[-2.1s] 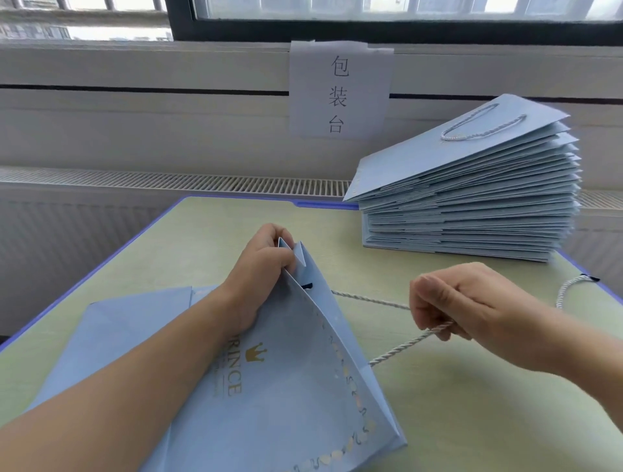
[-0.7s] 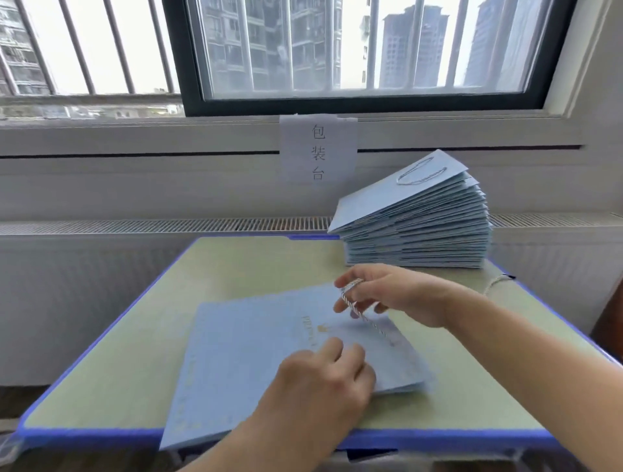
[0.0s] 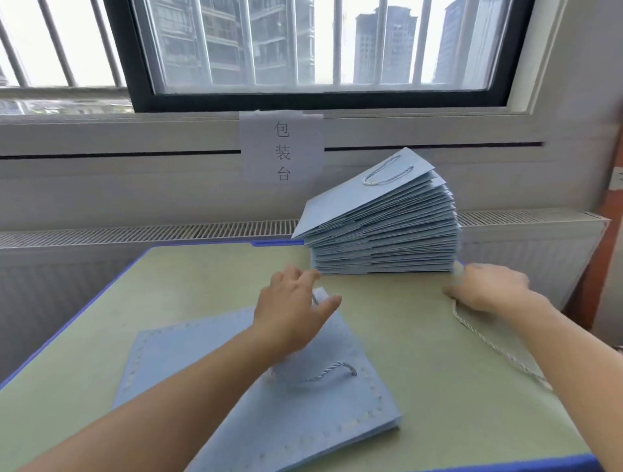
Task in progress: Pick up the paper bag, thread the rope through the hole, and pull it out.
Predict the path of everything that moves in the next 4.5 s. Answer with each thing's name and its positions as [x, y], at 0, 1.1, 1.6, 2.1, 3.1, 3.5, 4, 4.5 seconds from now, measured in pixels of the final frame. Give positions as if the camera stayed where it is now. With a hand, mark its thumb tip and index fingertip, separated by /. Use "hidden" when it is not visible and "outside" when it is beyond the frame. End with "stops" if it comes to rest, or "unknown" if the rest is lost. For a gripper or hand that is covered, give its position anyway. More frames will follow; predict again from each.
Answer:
light blue paper bag: [263, 389] [227, 386] [225, 391] [230, 384] [228, 389] [230, 385] [229, 383] [223, 387]
white twisted rope handle: [287, 378] [251, 393] [250, 393] [249, 393] [252, 392] [250, 390] [250, 386] [242, 381]
white twisted rope handle: [492, 344] [487, 347] [435, 336] [424, 332] [406, 334] [387, 327] [361, 325] [361, 271]
left hand: [337, 289]/[320, 267] [290, 310]/[299, 292] [287, 306]/[297, 289] [282, 312]/[298, 298] [281, 314]/[292, 295] [286, 314]/[295, 298] [278, 310]/[286, 290] [268, 308]/[274, 290]
right hand: [446, 280]/[457, 279] [317, 308]/[320, 310] [298, 315]/[295, 320] [295, 315]/[295, 321] [288, 322]/[285, 324] [289, 301]/[284, 300] [323, 315]/[306, 303] [406, 250]/[384, 250]

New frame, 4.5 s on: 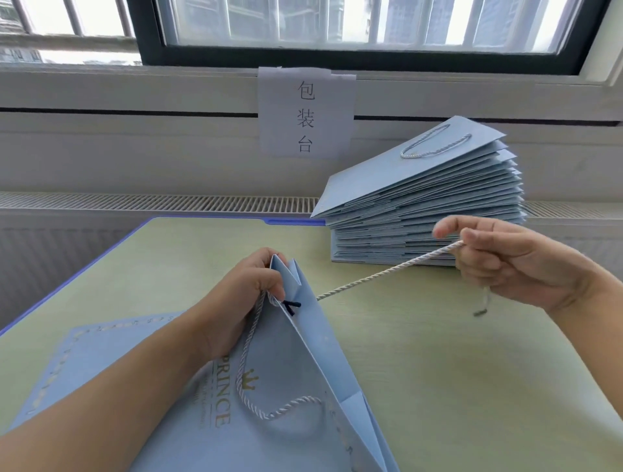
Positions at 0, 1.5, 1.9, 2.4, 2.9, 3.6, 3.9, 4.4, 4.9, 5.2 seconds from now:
light blue paper bag: [214, 399] [213, 392] [213, 392] [213, 389] [215, 389] [215, 391] [213, 391] [210, 392] [209, 372] [271, 351]
white twisted rope handle: [240, 389] [239, 384] [238, 384] [238, 382] [240, 386] [239, 387] [238, 384] [237, 382] [234, 357] [280, 295]
white twisted rope handle: [404, 265] [347, 322] [348, 324] [337, 320] [337, 321] [377, 334] [351, 327] [399, 342] [370, 333] hidden
left hand: [278, 302]/[287, 279] [272, 293]/[280, 271] [270, 292]/[279, 269] [272, 293]/[280, 267] [278, 299]/[286, 274] [280, 299]/[290, 275] [279, 296]/[287, 278] [271, 293]/[276, 270] [289, 237]/[277, 241] [252, 199]/[227, 209]
right hand: [472, 240]/[434, 239] [351, 351]/[362, 352] [337, 377]/[334, 400] [327, 389]/[330, 365] [334, 395]/[305, 382] [322, 388]/[302, 390] [316, 384]/[324, 395] [384, 301]/[373, 337] [427, 240]/[342, 261] [374, 232]/[336, 246]

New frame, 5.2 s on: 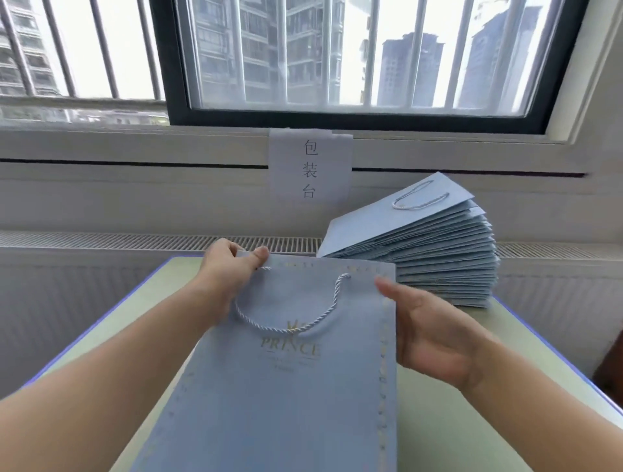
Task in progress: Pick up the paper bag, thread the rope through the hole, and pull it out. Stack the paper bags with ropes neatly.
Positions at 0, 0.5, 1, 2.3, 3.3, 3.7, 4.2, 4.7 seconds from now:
light blue paper bag: [282, 380] [323, 414] [322, 432] [372, 161] [395, 236] [376, 287] [369, 310] [374, 321]
white twisted rope handle: [290, 330] [319, 376] [319, 380] [376, 148] [400, 215] [379, 246] [377, 271] [375, 283]
stack of light blue paper bags: [419, 243] [419, 243] [419, 243] [419, 243] [413, 247] [396, 286] [377, 312] [386, 323]
left hand: [266, 246]/[245, 254] [296, 312]/[282, 278] [301, 330]/[287, 302] [332, 188]/[308, 171] [362, 241]/[346, 266] [363, 325]/[350, 365] [364, 259]/[342, 258] [355, 271]/[339, 305]
right hand: [368, 278]/[337, 288] [334, 293]/[348, 267] [312, 318]/[328, 296] [437, 139]/[453, 131] [439, 221]/[449, 241] [437, 247]/[437, 262] [418, 239]/[441, 224] [447, 253]/[428, 272]

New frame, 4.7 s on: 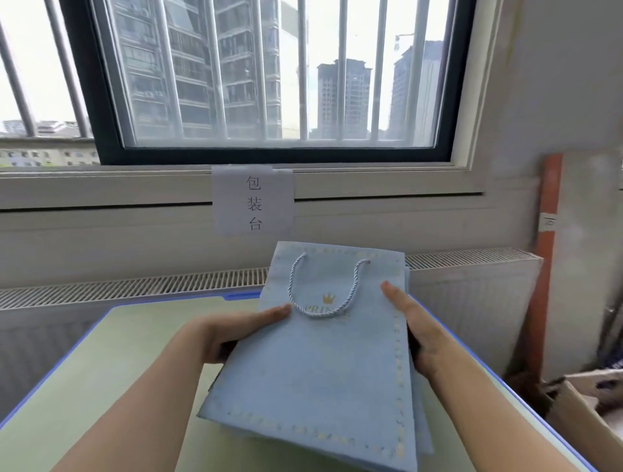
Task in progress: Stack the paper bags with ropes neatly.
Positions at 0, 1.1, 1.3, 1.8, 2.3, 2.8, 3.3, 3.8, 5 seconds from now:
light blue paper bag: [321, 350] [330, 333] [336, 328] [337, 339] [333, 299] [338, 339] [341, 336] [345, 346] [345, 336]
white twisted rope handle: [319, 315] [311, 306] [316, 301] [316, 315] [326, 327] [347, 387] [343, 356] [351, 368] [348, 350]
stack of light blue paper bags: [324, 360] [338, 353] [343, 351] [346, 364] [340, 265] [345, 298] stops
left hand: [299, 309]/[290, 339] [282, 304]/[269, 285] [288, 299]/[274, 288] [294, 314]/[300, 339] [287, 287]/[265, 251] [294, 342]/[278, 285] [296, 333]/[275, 288] [292, 351]/[281, 295] [298, 346]/[281, 287]
right hand: [375, 283]/[364, 298] [358, 261]/[357, 280] [379, 256]/[359, 277] [380, 288]/[363, 309] [402, 259]/[378, 226] [401, 313]/[363, 282] [396, 240]/[509, 114] [258, 307]/[275, 177] [282, 172]/[299, 191]

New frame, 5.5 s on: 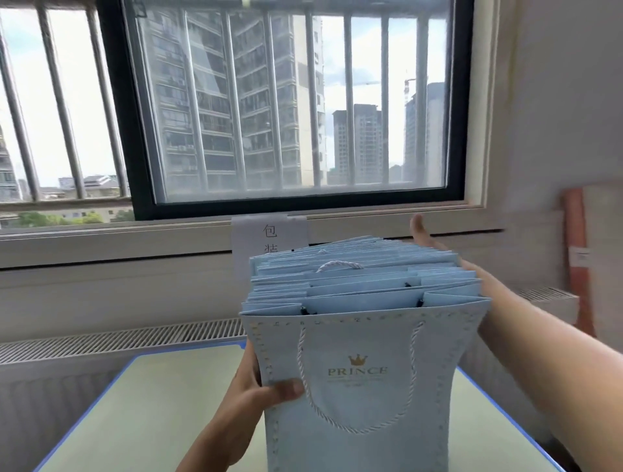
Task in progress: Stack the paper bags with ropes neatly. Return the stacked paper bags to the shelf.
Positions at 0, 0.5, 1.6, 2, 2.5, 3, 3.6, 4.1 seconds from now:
light blue paper bag: [358, 394] [356, 398] [341, 349] [281, 322] [182, 342] outside hidden hidden
white twisted rope handle: [357, 430] [356, 439] [352, 367] [274, 309] [172, 330] outside hidden hidden
stack of light blue paper bags: [360, 350] [356, 358] [340, 332] [281, 324] [183, 345] outside hidden hidden
left hand: [307, 407]/[296, 340] [313, 383]/[293, 336] [307, 343]/[286, 316] [251, 310]/[251, 318] [139, 345]/[141, 358] outside unknown

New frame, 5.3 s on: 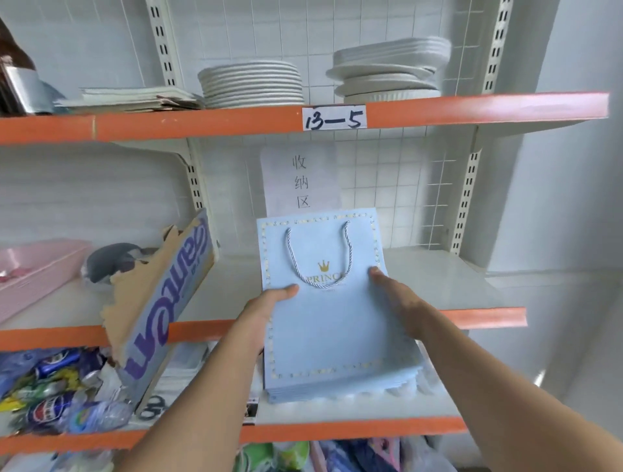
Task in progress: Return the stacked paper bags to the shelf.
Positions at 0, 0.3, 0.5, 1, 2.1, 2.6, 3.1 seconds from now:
light blue paper bag: [331, 302] [320, 260] [314, 249] [308, 253] [308, 248] stops
white twisted rope handle: [321, 285] [312, 248] [306, 239] [302, 245] [303, 238] [302, 242] [300, 235]
stack of light blue paper bags: [333, 313] [323, 268] [316, 259] [308, 261] stops
left hand: [301, 288]/[297, 295] [302, 245]/[294, 257] [293, 238]/[287, 250] [289, 237]/[287, 252] [286, 234]/[262, 220] [286, 238]/[263, 225] [284, 230]/[258, 222]
right hand: [370, 265]/[366, 289] [350, 229]/[349, 254] [339, 223]/[337, 243] [333, 237]/[327, 253] [336, 229]/[344, 237] [326, 233]/[343, 241] [328, 226]/[344, 231]

